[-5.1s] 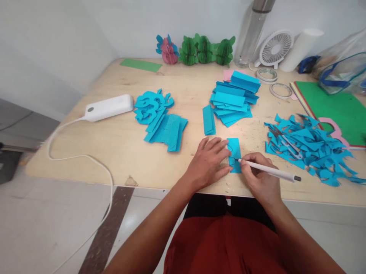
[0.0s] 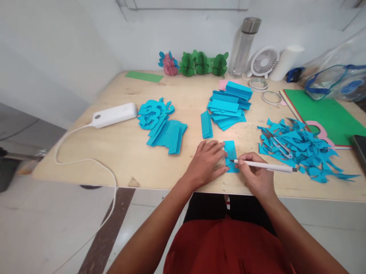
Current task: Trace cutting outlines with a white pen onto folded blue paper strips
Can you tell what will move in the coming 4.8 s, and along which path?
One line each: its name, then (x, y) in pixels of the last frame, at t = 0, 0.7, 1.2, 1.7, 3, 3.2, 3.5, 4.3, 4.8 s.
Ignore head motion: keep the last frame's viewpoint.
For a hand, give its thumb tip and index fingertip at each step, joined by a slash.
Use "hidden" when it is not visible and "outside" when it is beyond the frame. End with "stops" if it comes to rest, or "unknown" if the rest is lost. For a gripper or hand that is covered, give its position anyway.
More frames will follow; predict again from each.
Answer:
white pen: (265, 166) (257, 164) (253, 164) (256, 164) (253, 169) (252, 170) (253, 170) (252, 171) (259, 179)
small blue paper template: (228, 161) (228, 161) (228, 161) (228, 161) (228, 158) (228, 158) (225, 156) (229, 164) (235, 156)
left hand: (227, 169)/(227, 159) (227, 169)/(227, 159) (228, 169)/(228, 160) (228, 170)/(228, 159) (226, 161)/(227, 156) (226, 159)/(227, 157) (221, 161)/(223, 161) (215, 157)/(217, 157) (223, 150)/(225, 148)
right hand: (239, 161)/(238, 163) (235, 161)/(234, 162) (233, 163)/(232, 162) (235, 161)/(234, 162) (240, 158)/(235, 151) (241, 159)/(235, 151) (241, 159)/(235, 150) (242, 160)/(236, 150) (243, 161)/(239, 154)

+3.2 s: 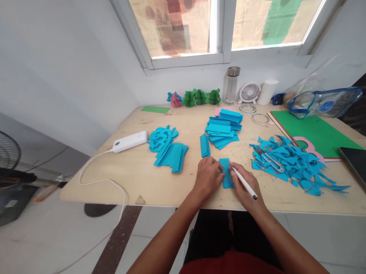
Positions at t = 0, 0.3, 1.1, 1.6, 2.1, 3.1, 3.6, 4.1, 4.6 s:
white pen: (244, 183) (245, 183) (244, 184) (251, 192) (257, 191) stops
small blue paper template: (225, 174) (221, 172) (225, 179) (229, 171) (234, 168) stops
small stack of folded blue strips: (205, 145) (205, 145) (205, 145) (205, 145) (205, 145) (205, 145) (205, 143) (198, 145) (188, 143)
fanned pile of blue strips: (172, 156) (172, 156) (172, 156) (172, 156) (172, 156) (172, 156) (172, 156) (165, 157) (154, 158)
left hand: (222, 175)/(222, 173) (218, 176)/(219, 176) (212, 173)/(214, 173) (217, 166)/(219, 164) (223, 166)/(224, 161) (197, 151)/(198, 150) (204, 152)/(203, 154) (189, 152)/(191, 155) (177, 146)/(179, 149)
right hand: (232, 173)/(228, 166) (233, 172)/(228, 166) (234, 174)/(229, 166) (235, 175)/(232, 169) (239, 172)/(239, 166) stops

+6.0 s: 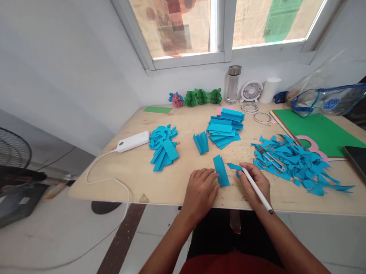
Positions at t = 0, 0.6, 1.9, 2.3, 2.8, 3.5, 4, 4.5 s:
white pen: (257, 190) (244, 176) (242, 189) (244, 185) (240, 180) (242, 180) (243, 190) (237, 190)
small blue paper template: (236, 168) (227, 166) (224, 170) (227, 169) (225, 168) (225, 168) (224, 171) (223, 172)
left hand: (218, 186)/(222, 179) (222, 183)/(225, 173) (222, 181)/(223, 176) (222, 181)/(223, 174) (222, 181)/(223, 176) (222, 180)/(225, 172) (223, 183)/(225, 173) (222, 183)/(222, 179)
right hand: (240, 172)/(240, 166) (230, 166)/(230, 162) (230, 177)/(226, 168) (234, 171)/(231, 165) (231, 168)/(228, 162) (231, 169)/(227, 163) (233, 175)/(228, 167) (229, 177)/(222, 167)

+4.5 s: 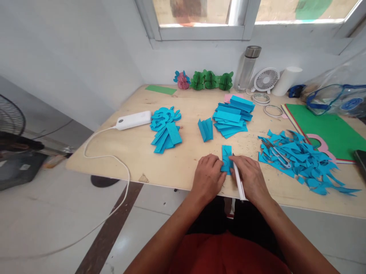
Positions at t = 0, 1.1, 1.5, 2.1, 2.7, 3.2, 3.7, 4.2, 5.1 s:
white pen: (238, 181) (239, 182) (238, 181) (235, 173) (236, 175) stops
right hand: (232, 168)/(226, 157) (232, 168)/(227, 159) (233, 168)/(227, 157) (229, 163)/(224, 150) stops

